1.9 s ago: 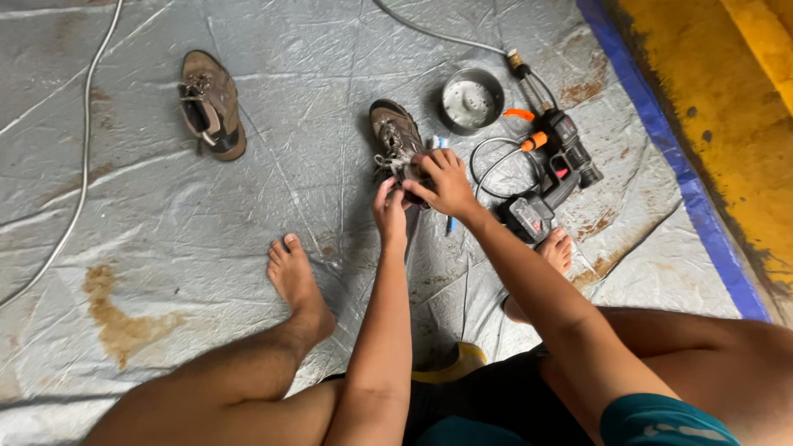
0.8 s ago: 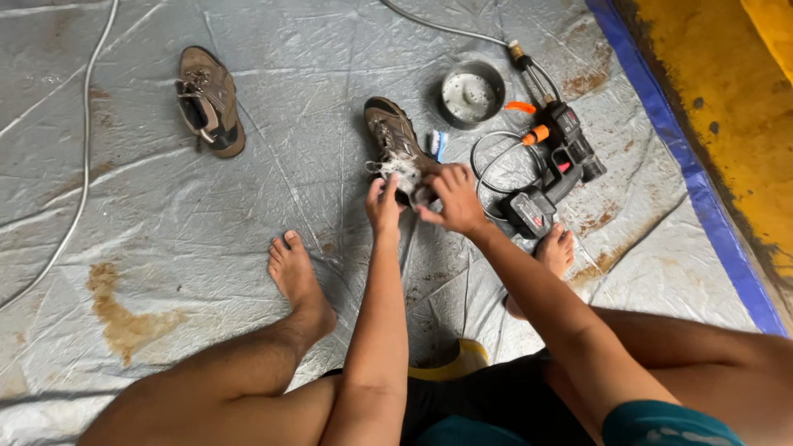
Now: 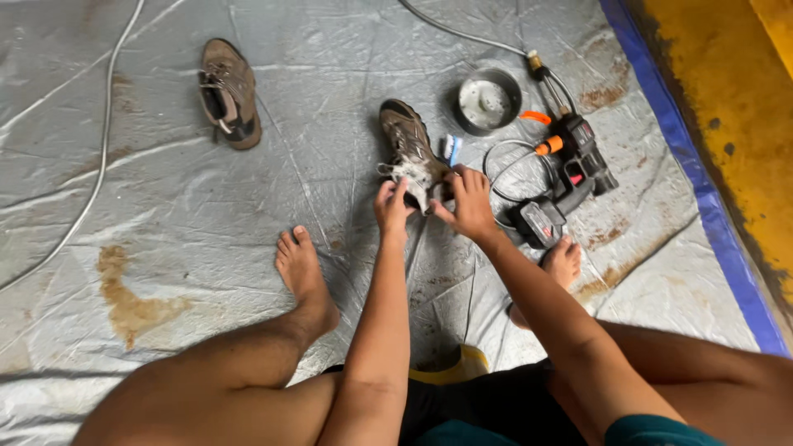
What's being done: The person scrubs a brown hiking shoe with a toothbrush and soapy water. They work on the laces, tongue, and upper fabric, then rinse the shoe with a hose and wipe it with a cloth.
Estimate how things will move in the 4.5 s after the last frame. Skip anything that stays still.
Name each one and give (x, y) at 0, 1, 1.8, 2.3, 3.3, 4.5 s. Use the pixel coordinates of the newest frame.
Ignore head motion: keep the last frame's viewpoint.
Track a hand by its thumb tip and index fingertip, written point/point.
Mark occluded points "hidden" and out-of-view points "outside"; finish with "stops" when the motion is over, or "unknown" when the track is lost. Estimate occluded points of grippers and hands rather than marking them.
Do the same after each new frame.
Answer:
dark scrubbing cloth: (444, 193) (423, 174) (411, 152) (423, 178) (427, 201) (429, 212)
left hand: (403, 175)/(399, 178) (374, 176)/(395, 179) (411, 186)/(396, 181) (402, 190)/(389, 184) stops
right hand: (426, 212)/(437, 185) (405, 198)/(415, 172) (399, 174)/(404, 148) (411, 190)/(414, 164) (416, 218)/(423, 194) (416, 224)/(424, 204)

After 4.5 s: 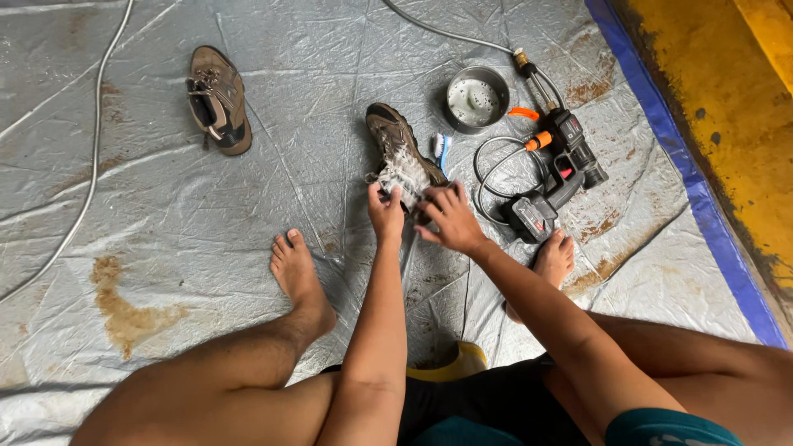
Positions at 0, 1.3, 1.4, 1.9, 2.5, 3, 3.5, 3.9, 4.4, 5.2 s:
dark scrubbing cloth: (426, 211) (429, 204) (443, 192) (444, 188) (426, 194) (432, 178) (433, 177) (435, 177) (422, 154) (415, 156)
right hand: (414, 223)/(421, 203) (413, 219)/(421, 197) (421, 205)/(434, 185) (425, 199)/(438, 179) (413, 207)/(419, 184) (418, 191)/(429, 165) (424, 188)/(442, 164) (431, 188)/(436, 161) (421, 171)/(425, 146) (421, 175)/(401, 154)

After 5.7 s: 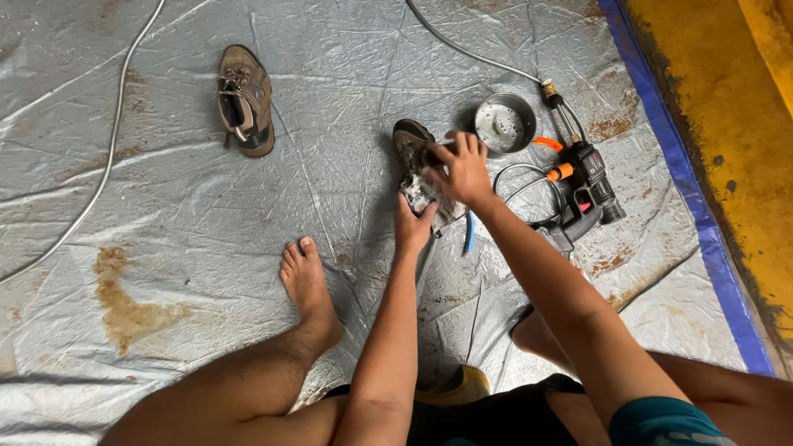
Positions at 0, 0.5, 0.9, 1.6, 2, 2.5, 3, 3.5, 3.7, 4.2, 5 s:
brown hiking shoe: (425, 177) (430, 178) (430, 177) (428, 178) (428, 181) (429, 179) (425, 178) (415, 160) (400, 153) (417, 153) (427, 264)
dark scrubbing cloth: (441, 154) (431, 157) (430, 138) (428, 154) (429, 154) (434, 149) (426, 162) (444, 181) (425, 175) (436, 165) (447, 267)
left hand: (434, 205)/(408, 194) (442, 198)/(415, 187) (441, 195)/(414, 182) (442, 197)/(415, 183) (439, 197)/(411, 185) (440, 198)/(413, 183) (440, 199)/(414, 185) (426, 180)/(399, 170) (412, 175)/(388, 166) (416, 177)/(392, 158) (441, 267)/(416, 261)
right hand: (422, 178)/(426, 154) (412, 176)/(420, 157) (413, 164)/(422, 145) (417, 176)/(423, 153) (416, 172)/(423, 152) (417, 166)/(427, 146) (412, 182)/(420, 159) (426, 182)/(440, 170) (422, 188)/(427, 162) (426, 177)/(442, 158) (440, 275)/(453, 253)

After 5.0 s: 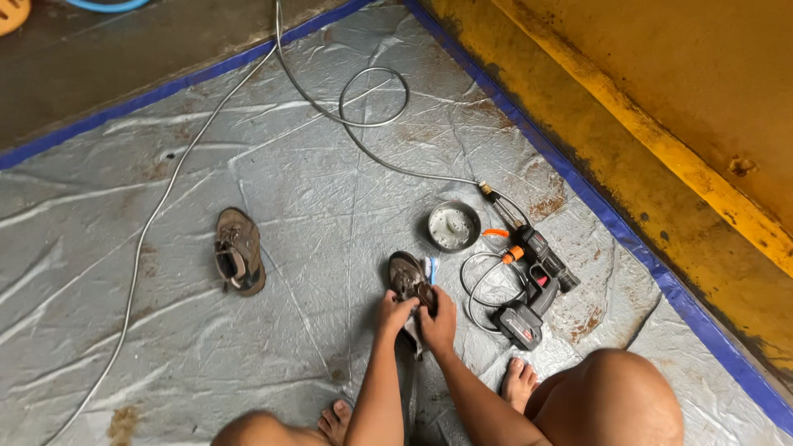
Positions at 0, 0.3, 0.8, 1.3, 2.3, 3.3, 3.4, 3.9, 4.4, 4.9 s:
brown hiking shoe: (409, 297) (411, 294) (420, 308) (424, 263) stops
dark scrubbing cloth: (426, 297) (428, 297) (431, 305) (434, 256) (431, 243) (439, 232) (438, 231) (434, 228) (426, 220) (421, 219)
left hand: (421, 299)/(399, 296) (420, 303)/(407, 301) (422, 306)/(406, 297) (431, 270)/(412, 252) (426, 269)/(416, 258) (428, 272)/(412, 255) stops
right hand: (421, 306)/(430, 284) (424, 307)/(432, 287) (424, 313)/(432, 292) (433, 268)/(441, 246) (428, 257)/(424, 236) (434, 248)/(442, 229) (435, 244)/(442, 225) (430, 246)/(434, 224) (427, 236)/(427, 216) (424, 232)/(424, 212)

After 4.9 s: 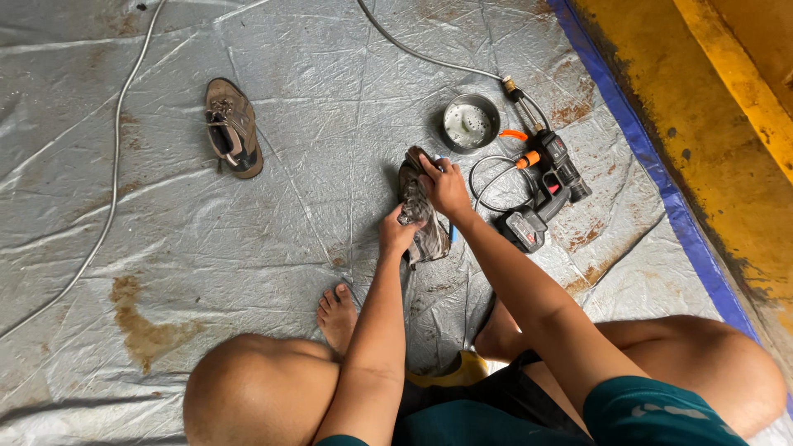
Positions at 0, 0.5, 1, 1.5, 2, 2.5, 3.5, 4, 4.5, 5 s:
dark scrubbing cloth: (420, 164) (421, 170) (423, 178) (422, 199) (412, 203) (427, 203) (436, 190) (436, 195) (424, 217) (421, 223)
left hand: (425, 220)/(409, 203) (429, 219)/(413, 203) (428, 220)/(412, 203) (427, 219)/(411, 203) (428, 219)/(412, 206) (426, 221)/(411, 210) (424, 220)/(407, 205) (422, 221)/(407, 206) (418, 234)/(397, 215) (422, 237)/(406, 228)
right hand: (424, 178)/(423, 156) (421, 182)/(422, 160) (425, 188)/(415, 171) (427, 210)/(416, 189) (426, 214)/(410, 195) (428, 213)/(415, 195) (430, 209)/(426, 173) (425, 213)/(434, 180) (423, 223)/(416, 199) (422, 232)/(409, 210)

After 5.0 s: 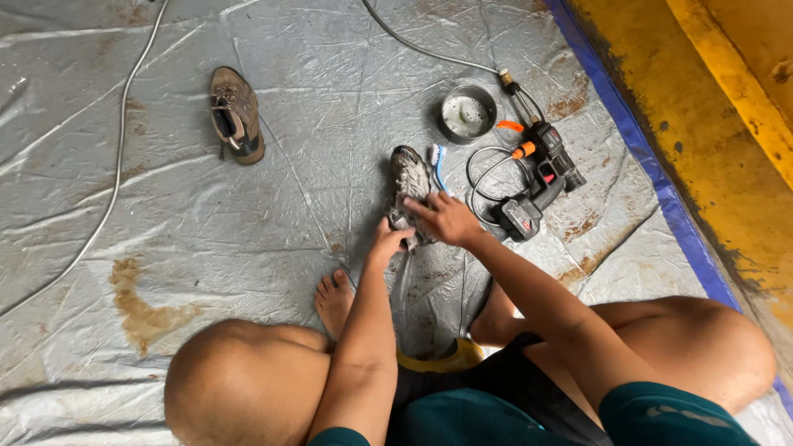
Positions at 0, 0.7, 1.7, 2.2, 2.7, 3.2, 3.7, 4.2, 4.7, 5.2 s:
dark scrubbing cloth: (418, 212) (413, 197) (414, 199) (418, 195) (422, 201) (428, 211) (443, 223) (437, 236) (442, 240) (443, 232)
left hand: (418, 227)/(403, 220) (420, 217)/(410, 209) (419, 219)/(406, 210) (418, 218)/(403, 205) (400, 193)/(410, 201) (411, 204)/(399, 207) (405, 206)/(386, 209) (407, 204)/(388, 207) (414, 203)/(399, 204) (412, 205)/(394, 205)
right hand: (418, 220)/(406, 199) (397, 208)/(411, 185) (404, 209)/(414, 187) (406, 208)/(413, 179) (405, 218)/(414, 187) (414, 235)/(421, 203) (423, 245)/(432, 213) (418, 254)/(435, 224) (424, 259)/(442, 231) (428, 256)/(437, 221)

